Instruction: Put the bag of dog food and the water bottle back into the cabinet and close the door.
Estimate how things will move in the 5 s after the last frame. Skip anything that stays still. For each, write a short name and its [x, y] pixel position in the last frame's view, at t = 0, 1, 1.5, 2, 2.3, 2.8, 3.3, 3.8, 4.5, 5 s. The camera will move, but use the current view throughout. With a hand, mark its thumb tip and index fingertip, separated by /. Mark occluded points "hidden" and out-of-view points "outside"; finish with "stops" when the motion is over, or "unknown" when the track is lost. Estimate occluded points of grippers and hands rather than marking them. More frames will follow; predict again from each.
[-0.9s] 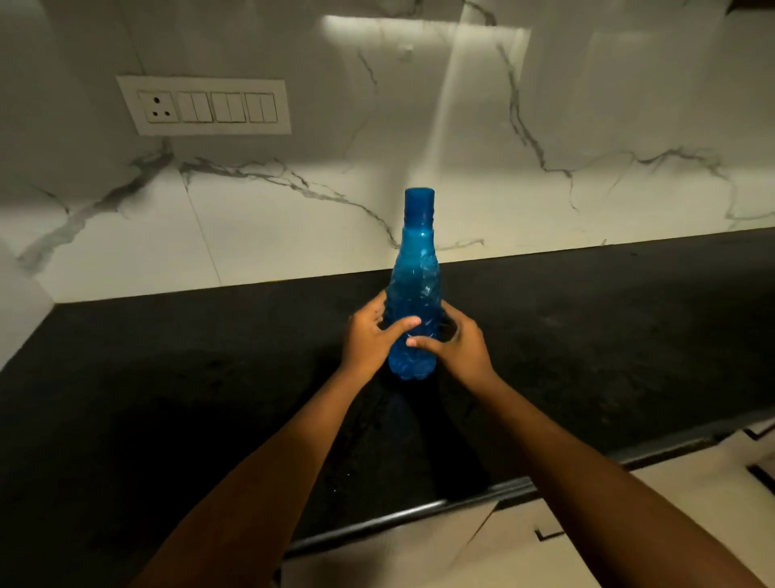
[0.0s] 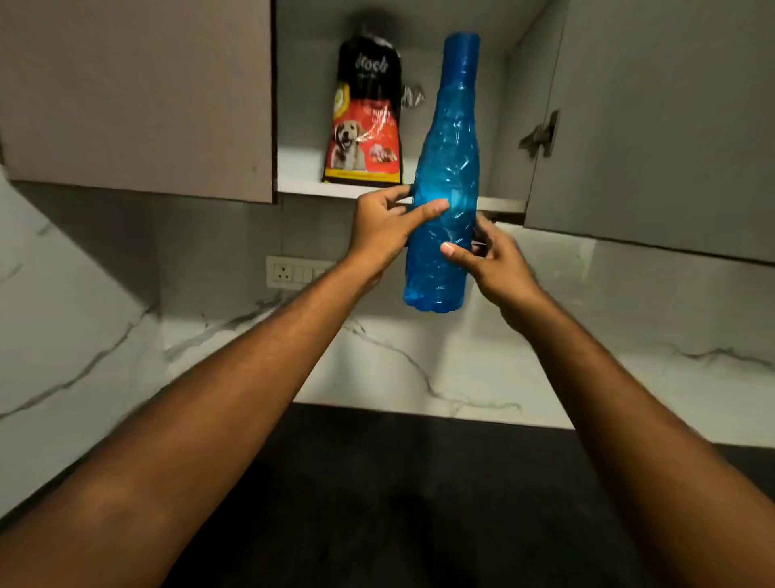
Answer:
blue plastic water bottle: [446, 179] [444, 103] [446, 127] [453, 134] [454, 129] [454, 129] [454, 129] [454, 129] [454, 129] hidden
brown cabinet door with paper sheet: [666, 127] [666, 127] [666, 127] [666, 127] [666, 127] [666, 127] [666, 127] [666, 127] outside [473, 22]
left hand: [440, 208]/[426, 195] [437, 138]/[428, 108] [442, 156]/[442, 133] [447, 160]/[439, 147] [444, 162]/[436, 138] [428, 194]/[439, 160] [488, 259]/[494, 224] [770, 269]/[767, 185] [724, 209]/[638, 94] [284, 197]/[255, 140]
right hand: [443, 244]/[452, 209] [439, 134]/[443, 126] [443, 142]/[449, 137] [452, 167]/[471, 157] [447, 159]/[454, 164] [434, 197]/[431, 182] [490, 259]/[491, 233] [746, 325]/outside unknown

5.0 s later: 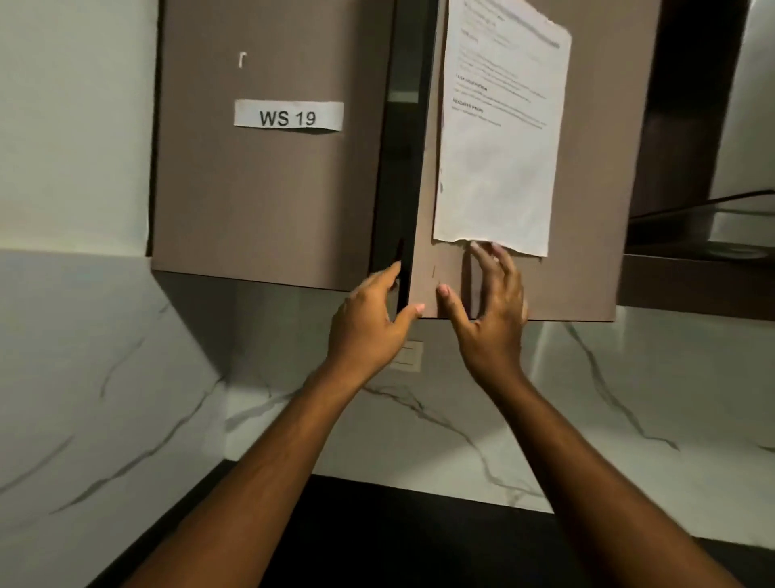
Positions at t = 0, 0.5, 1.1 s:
brown cabinet door with paper sheet: [533, 148] [492, 180] [490, 192]
left hand: [423, 303]/[397, 257] [378, 293]/[389, 246] [393, 314]/[389, 263]
right hand: [444, 283]/[473, 246] [395, 291]/[420, 251] [397, 293]/[418, 260]

